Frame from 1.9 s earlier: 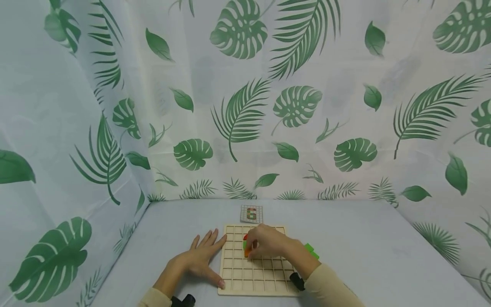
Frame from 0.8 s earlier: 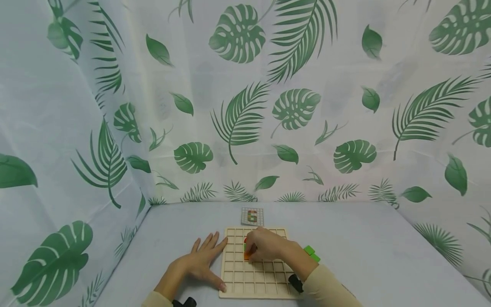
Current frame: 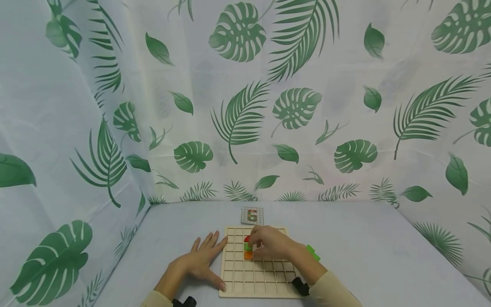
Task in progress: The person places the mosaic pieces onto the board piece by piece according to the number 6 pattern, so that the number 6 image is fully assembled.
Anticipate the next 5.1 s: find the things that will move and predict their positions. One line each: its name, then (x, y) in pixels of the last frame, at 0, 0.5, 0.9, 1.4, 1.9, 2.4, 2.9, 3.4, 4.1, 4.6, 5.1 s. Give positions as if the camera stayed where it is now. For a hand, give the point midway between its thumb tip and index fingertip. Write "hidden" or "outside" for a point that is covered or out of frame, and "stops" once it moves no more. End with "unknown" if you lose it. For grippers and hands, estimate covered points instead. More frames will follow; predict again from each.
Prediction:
green square tile: hidden (310, 261) (310, 261) (310, 261) (310, 261) (310, 261) (309, 260) (308, 259) (290, 235) (270, 233) (258, 243)
right hand: (258, 251) (270, 233) (282, 234) (294, 235) (305, 246) (315, 261) (316, 263) (314, 262) (297, 237) (278, 234) (267, 244)

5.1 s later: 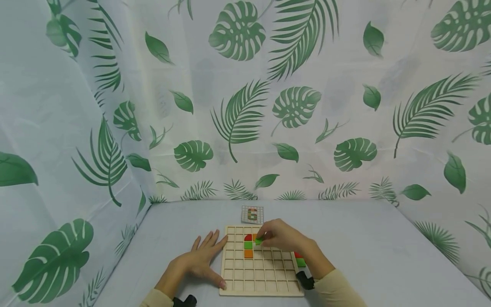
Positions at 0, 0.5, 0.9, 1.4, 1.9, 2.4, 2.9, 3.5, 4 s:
green square tile: (259, 241) (257, 251) stops
red quarter-circle tile: (304, 253) (304, 253) (304, 253) (304, 253) (304, 253) (304, 253) (304, 253) (303, 250) (297, 242)
right hand: (267, 242) (265, 253) (264, 255) (265, 254) (272, 243) (290, 241) (305, 245) (309, 252) (304, 243)

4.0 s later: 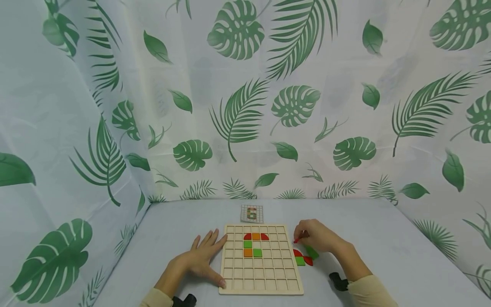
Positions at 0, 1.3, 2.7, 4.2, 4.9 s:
red quarter-circle tile: (296, 240) (265, 236) (267, 253) stops
right hand: (303, 242) (274, 236) (272, 251) (283, 239) (301, 237)

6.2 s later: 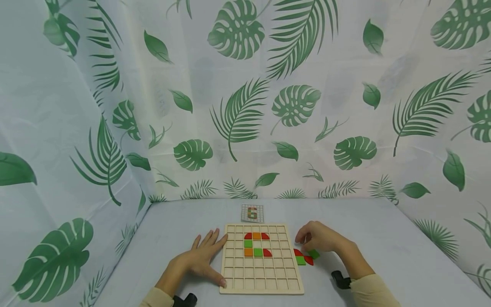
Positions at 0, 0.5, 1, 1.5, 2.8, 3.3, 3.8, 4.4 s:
green square tile: (309, 247) (308, 247) (307, 246) (300, 237) (251, 254) (249, 261) stops
right hand: (306, 248) (307, 247) (312, 246) (306, 239) (258, 253) (255, 260) stops

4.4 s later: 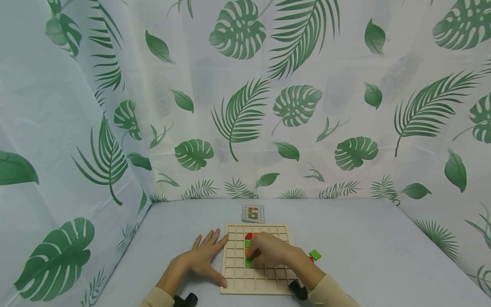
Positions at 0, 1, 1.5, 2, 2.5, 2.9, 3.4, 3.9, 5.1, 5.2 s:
green square tile: (315, 255) (315, 255) (315, 255) (315, 255) (315, 255) (314, 254) (308, 244) (290, 237) (269, 257) (269, 258)
right hand: (256, 261) (295, 233) (307, 238) (312, 242) (318, 249) (321, 255) (316, 243) (296, 236) (275, 254) (275, 255)

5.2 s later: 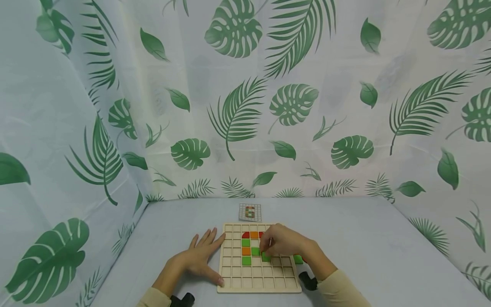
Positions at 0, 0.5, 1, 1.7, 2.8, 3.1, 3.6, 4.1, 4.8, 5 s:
red quarter-circle tile: (306, 259) (306, 259) (306, 259) (306, 259) (306, 259) (305, 258) (305, 256) (297, 241) (273, 243) (266, 242)
right hand: (272, 254) (272, 257) (273, 260) (276, 250) (309, 252) (312, 257) (313, 256) (303, 243) (278, 241) (272, 243)

